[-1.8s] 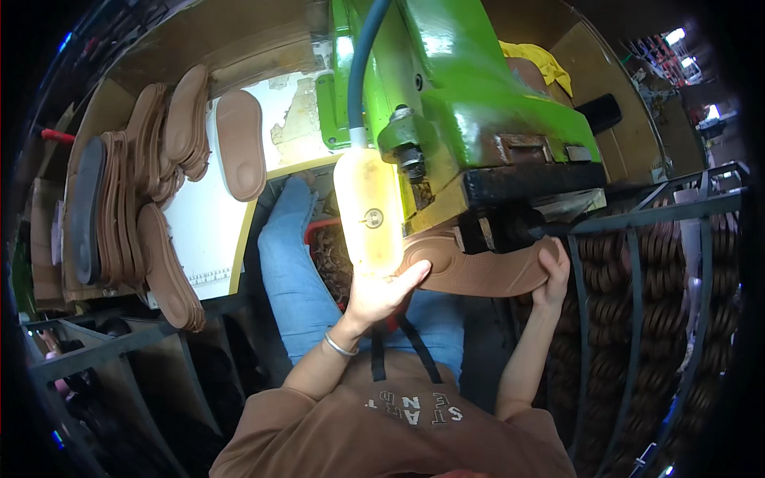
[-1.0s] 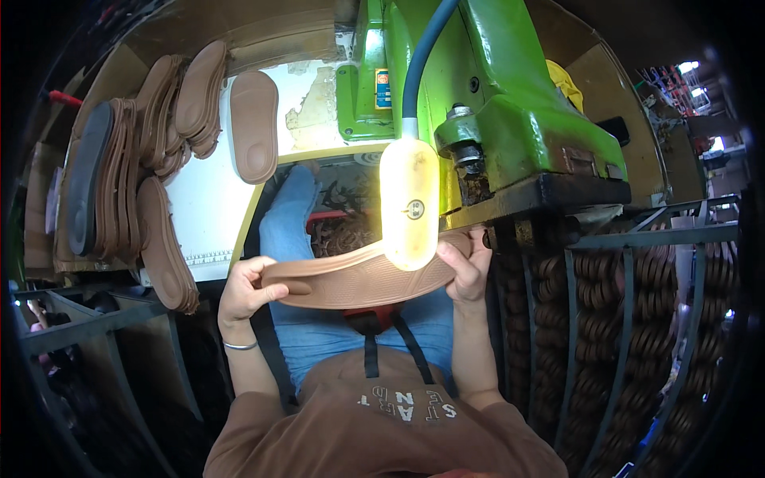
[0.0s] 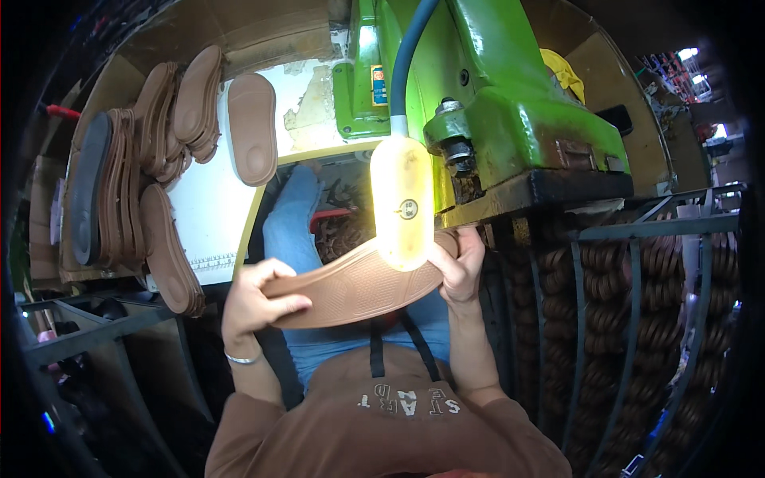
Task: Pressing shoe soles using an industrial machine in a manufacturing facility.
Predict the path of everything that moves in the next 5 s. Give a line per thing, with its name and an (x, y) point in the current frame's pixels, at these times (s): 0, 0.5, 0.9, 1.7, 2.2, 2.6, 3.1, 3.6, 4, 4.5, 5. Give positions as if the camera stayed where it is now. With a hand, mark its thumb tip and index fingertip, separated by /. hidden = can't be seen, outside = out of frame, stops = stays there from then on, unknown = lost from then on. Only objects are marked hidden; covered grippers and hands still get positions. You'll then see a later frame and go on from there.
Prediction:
brown shoe sole: (361, 284) (424, 292) (454, 286) (461, 278) (455, 269) (385, 269) (397, 292) (291, 233) (247, 114) stops
brown shoe sole: (196, 93) (196, 93) (196, 93) (196, 93) (196, 93) (196, 93) (196, 93) (196, 93) (194, 99) (207, 203) (412, 299)
left hand: (307, 302)/(293, 284) (428, 250)/(424, 241) (410, 261)/(406, 244) (437, 250)/(432, 235) (399, 255)/(394, 242) (313, 261)/(306, 241) (376, 334)/(373, 316) (189, 210)/(214, 202) (214, 114)/(183, 118) (179, 247)/(135, 223) (412, 288)/(414, 274)
right hand: (432, 240)/(434, 211) (411, 324)/(417, 290) (508, 322)/(505, 311) (480, 310)/(474, 296) (529, 269)/(523, 258) (471, 240)/(473, 219) (413, 242)/(417, 221) (379, 255)/(369, 235) (258, 178)/(252, 190) (311, 151)/(264, 176) (412, 332)/(412, 314)

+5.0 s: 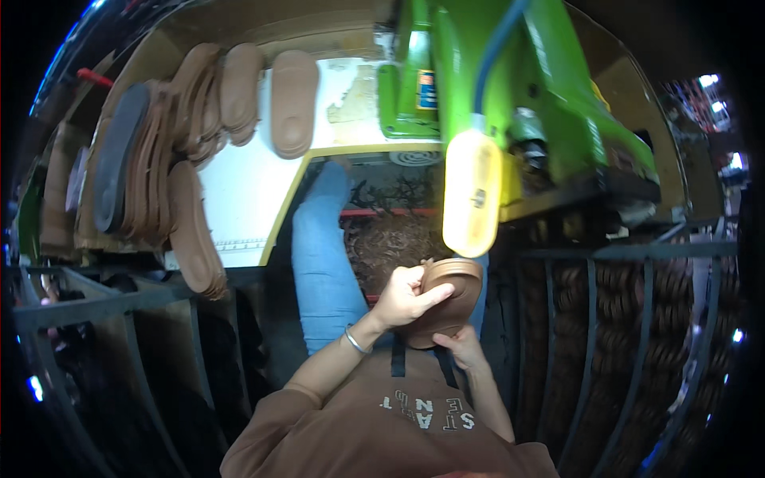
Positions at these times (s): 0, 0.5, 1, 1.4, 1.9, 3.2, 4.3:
brown shoe sole: (442, 301) (475, 292) (467, 266) (475, 266) (470, 265) (480, 303) (530, 275)
left hand: (448, 289)/(450, 276) (466, 259)/(466, 246) (413, 258)/(412, 238) (424, 267)/(421, 248) (415, 251)/(418, 239) (445, 272)/(441, 245) (496, 255)/(493, 242)
right hand: (434, 336)/(435, 318) (479, 345)/(481, 325) (546, 264)/(550, 246) (552, 267)/(563, 250) (554, 264)/(562, 248) (514, 350)/(518, 338) (601, 276)/(597, 267)

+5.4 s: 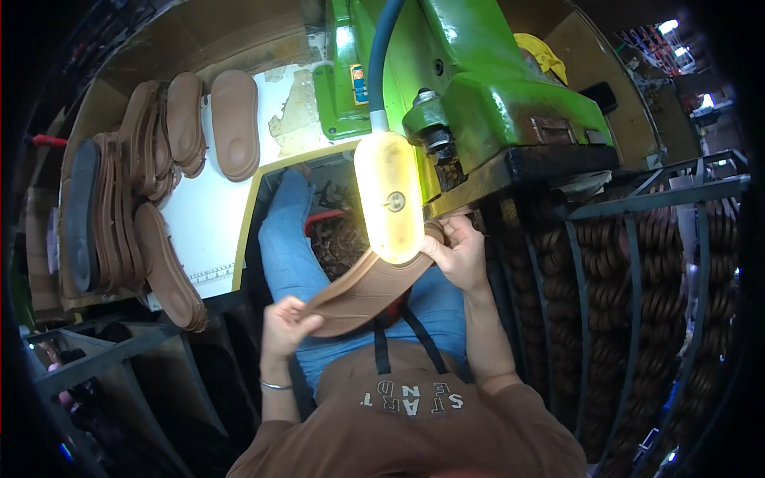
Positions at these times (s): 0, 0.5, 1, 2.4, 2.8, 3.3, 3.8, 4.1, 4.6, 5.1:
brown shoe sole: (373, 284) (377, 274) (292, 109) stops
brown shoe sole: (184, 118) (184, 118) (183, 115) (432, 274) (455, 274) (424, 248) (363, 279) (392, 272) (387, 269) (411, 284)
left hand: (320, 319)/(311, 312) (330, 288)/(324, 278) (210, 126)/(182, 130) (448, 234)/(441, 224) (431, 250)/(429, 234) (380, 251)/(378, 232) (296, 305)/(296, 287) (354, 303)/(344, 286) (336, 280)/(322, 257) (423, 247)/(416, 234)
right hand: (414, 241)/(420, 217) (433, 237)/(434, 226) (315, 159)/(306, 157) (412, 330)/(407, 312) (494, 311)/(498, 289) (514, 210)/(514, 184) (429, 238)/(433, 194) (437, 231)/(441, 201) (453, 227)/(463, 196) (427, 243)/(436, 215)

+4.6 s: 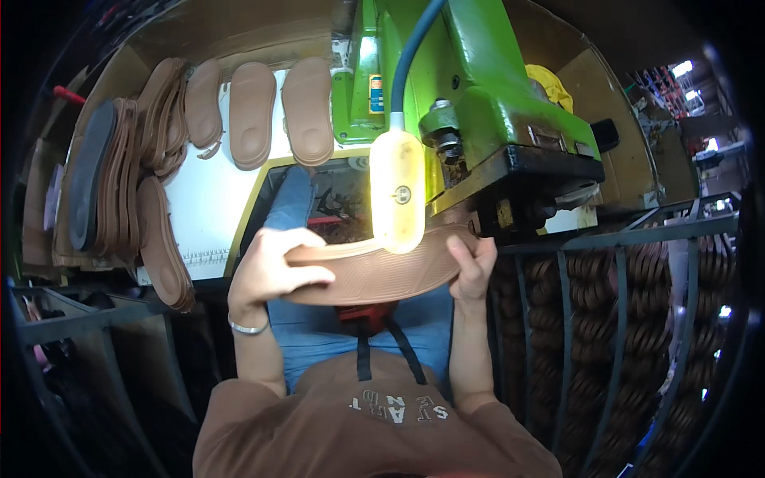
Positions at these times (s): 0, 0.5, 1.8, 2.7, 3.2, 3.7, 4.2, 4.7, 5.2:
brown shoe sole: (382, 270) (402, 288) (456, 263) (391, 290) (309, 169) (254, 96) stops
brown shoe sole: (161, 244) (161, 244) (161, 244) (161, 244) (157, 240) (206, 248) (407, 277) (413, 287) (460, 274)
left hand: (331, 275)/(320, 252) (418, 255)/(412, 242) (409, 257)/(409, 236) (374, 337)/(374, 322) (178, 273)/(151, 274) (207, 299)/(179, 279) (391, 262)/(390, 246) (424, 248)/(420, 242) (413, 267)/(410, 246)
right hand: (449, 240)/(461, 211) (422, 252)/(433, 227) (525, 259)/(519, 255) (407, 237)/(415, 215) (374, 220)/(357, 212) (300, 216)/(290, 212) (405, 324)/(403, 309) (388, 343)/(386, 317) (513, 291)/(520, 280)

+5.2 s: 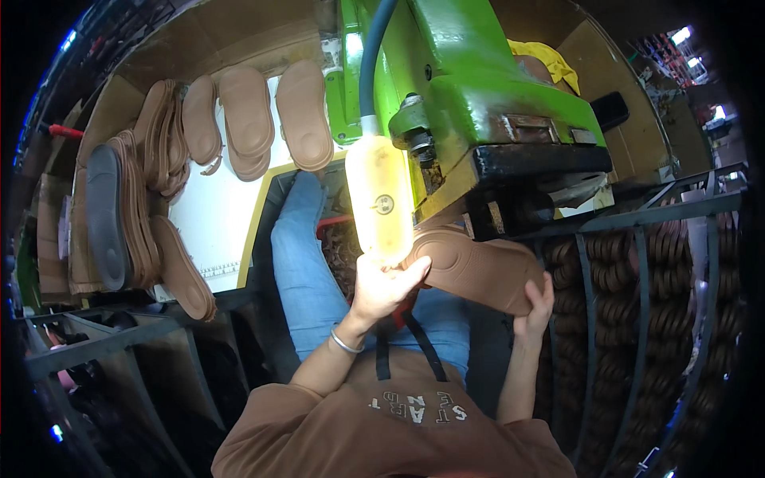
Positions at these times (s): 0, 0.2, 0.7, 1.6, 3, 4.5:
brown shoe sole: (472, 269) (465, 260) (405, 272) (418, 262) (387, 297) (368, 285)
left hand: (421, 266)/(417, 244) (409, 260)/(405, 241) (204, 197)/(195, 183) (382, 258)/(374, 241) (389, 308)/(388, 275) (313, 310)/(301, 306)
right hand: (530, 283)/(537, 270) (536, 246)/(543, 233) (487, 249)/(494, 225) (505, 235)/(519, 219) (411, 240)/(423, 212) (421, 242)/(433, 202)

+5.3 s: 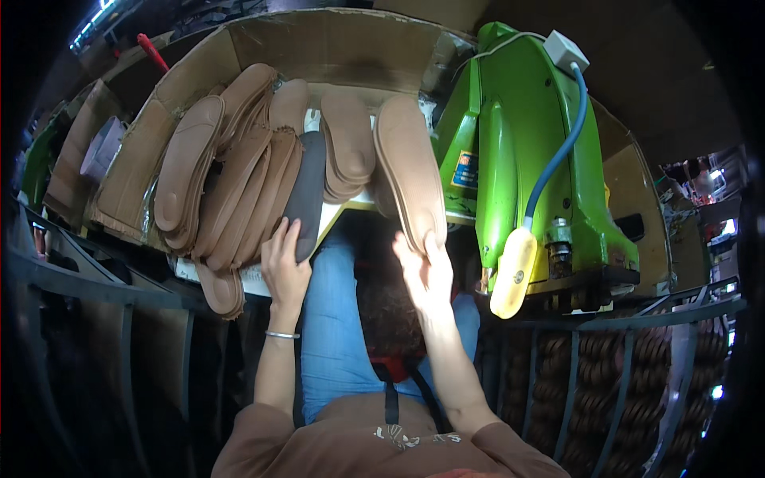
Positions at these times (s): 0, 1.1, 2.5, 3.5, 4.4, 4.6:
brown shoe sole: (410, 171) (408, 153) stops
dark gray shoe sole: (305, 195) (350, 139) stops
brown shoe sole: hidden hidden (249, 170) (453, 351) (505, 327) (483, 322)
left hand: (304, 250)/(294, 222) (359, 205)/(348, 192) (253, 212)/(225, 183) (475, 333)/(472, 323) (475, 320)/(472, 313) (442, 314)/(440, 296)
right hand: (435, 235)/(426, 221) (427, 305)/(419, 299) (428, 329)/(422, 327) (425, 388)/(426, 372) (566, 314)/(567, 309) (550, 307)/(556, 287)

